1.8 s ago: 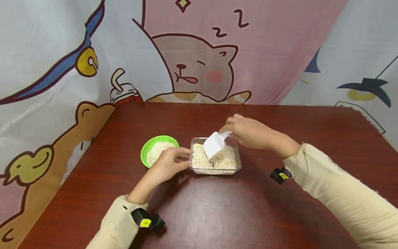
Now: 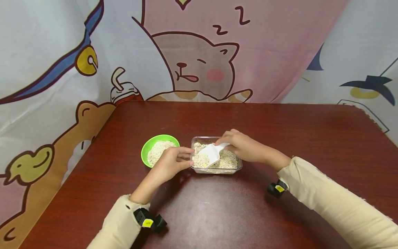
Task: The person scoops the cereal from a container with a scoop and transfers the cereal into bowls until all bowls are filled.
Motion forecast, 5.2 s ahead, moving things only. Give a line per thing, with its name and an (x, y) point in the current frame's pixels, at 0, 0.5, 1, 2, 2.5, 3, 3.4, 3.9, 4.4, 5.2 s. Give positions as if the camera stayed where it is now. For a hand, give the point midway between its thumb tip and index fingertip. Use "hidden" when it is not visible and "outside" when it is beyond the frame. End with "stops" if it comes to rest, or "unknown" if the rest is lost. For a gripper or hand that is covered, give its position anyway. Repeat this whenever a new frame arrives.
white plastic scoop: (211, 154) (211, 152) (215, 146) (220, 141) (212, 137) (197, 136) (185, 138) (170, 141) (162, 143) (160, 147)
left hand: (198, 158) (198, 158) (198, 158) (197, 158) (184, 154) (159, 149) (146, 148) (150, 152) stops
right hand: (224, 147) (226, 146) (231, 142) (238, 136) (229, 133) (213, 132) (201, 132) (185, 134) (175, 135) (172, 139)

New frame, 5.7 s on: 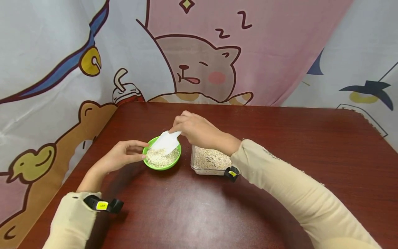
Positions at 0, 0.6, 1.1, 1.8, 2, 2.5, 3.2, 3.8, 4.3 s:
white plastic scoop: (167, 142) (179, 132) (196, 130) (215, 134) (220, 137) (222, 145) (211, 152) (213, 156) (213, 157)
left hand: (152, 152) (149, 151) (170, 150) (200, 153) stops
right hand: (180, 133) (195, 125) (211, 123) (231, 128) (235, 130) (235, 138) (226, 145) (227, 153) (228, 154)

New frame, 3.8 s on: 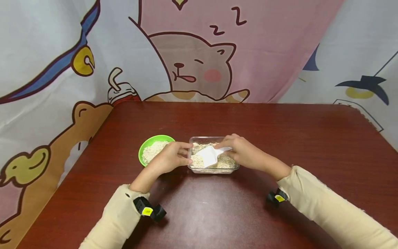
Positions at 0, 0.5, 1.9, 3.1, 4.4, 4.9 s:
white plastic scoop: (209, 155) (209, 155) (216, 136) (183, 129) (164, 139) (167, 133)
left hand: (197, 154) (197, 154) (185, 150) (146, 147) stops
right hand: (223, 151) (224, 152) (233, 136) (200, 126) (176, 130) (179, 126)

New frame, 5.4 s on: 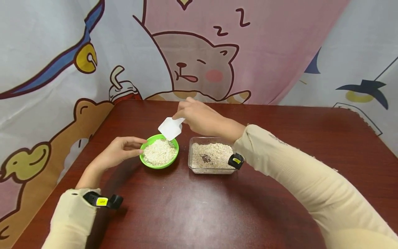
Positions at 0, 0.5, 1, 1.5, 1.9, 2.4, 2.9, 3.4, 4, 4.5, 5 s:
white plastic scoop: (172, 127) (182, 128) (202, 132) (210, 131) (219, 136) (226, 136) (223, 142) (211, 145) (207, 154) (208, 155) (212, 153)
left hand: (149, 148) (146, 144) (172, 146) (193, 153) (198, 158) stops
right hand: (183, 122) (195, 122) (215, 126) (226, 125) (232, 130) (237, 130) (233, 135) (223, 140) (222, 150) (224, 153) (229, 151)

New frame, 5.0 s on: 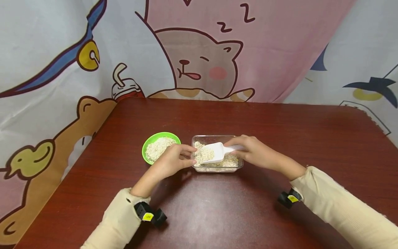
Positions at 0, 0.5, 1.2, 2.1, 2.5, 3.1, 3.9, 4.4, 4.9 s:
white plastic scoop: (215, 151) (223, 145) (212, 135) (187, 135) (174, 137) (165, 144) (175, 136) (172, 128) (175, 126)
left hand: (201, 157) (195, 153) (177, 145) (148, 146) stops
right hand: (232, 150) (240, 146) (230, 136) (204, 134) (192, 133) (181, 138) (188, 127) (186, 121) (190, 119)

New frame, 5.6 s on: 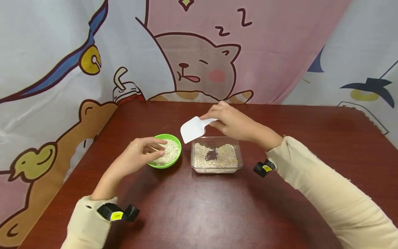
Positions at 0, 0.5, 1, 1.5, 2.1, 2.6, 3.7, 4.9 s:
white plastic scoop: (195, 128) (211, 132) (220, 142) (217, 143) (208, 151) (210, 155) (212, 154) (215, 137)
left hand: (169, 149) (194, 152) (200, 157) (200, 157) (200, 157) (200, 157) (200, 157) (187, 150)
right hand: (209, 123) (224, 127) (231, 135) (227, 138) (219, 141) (225, 149) (228, 153) (231, 137)

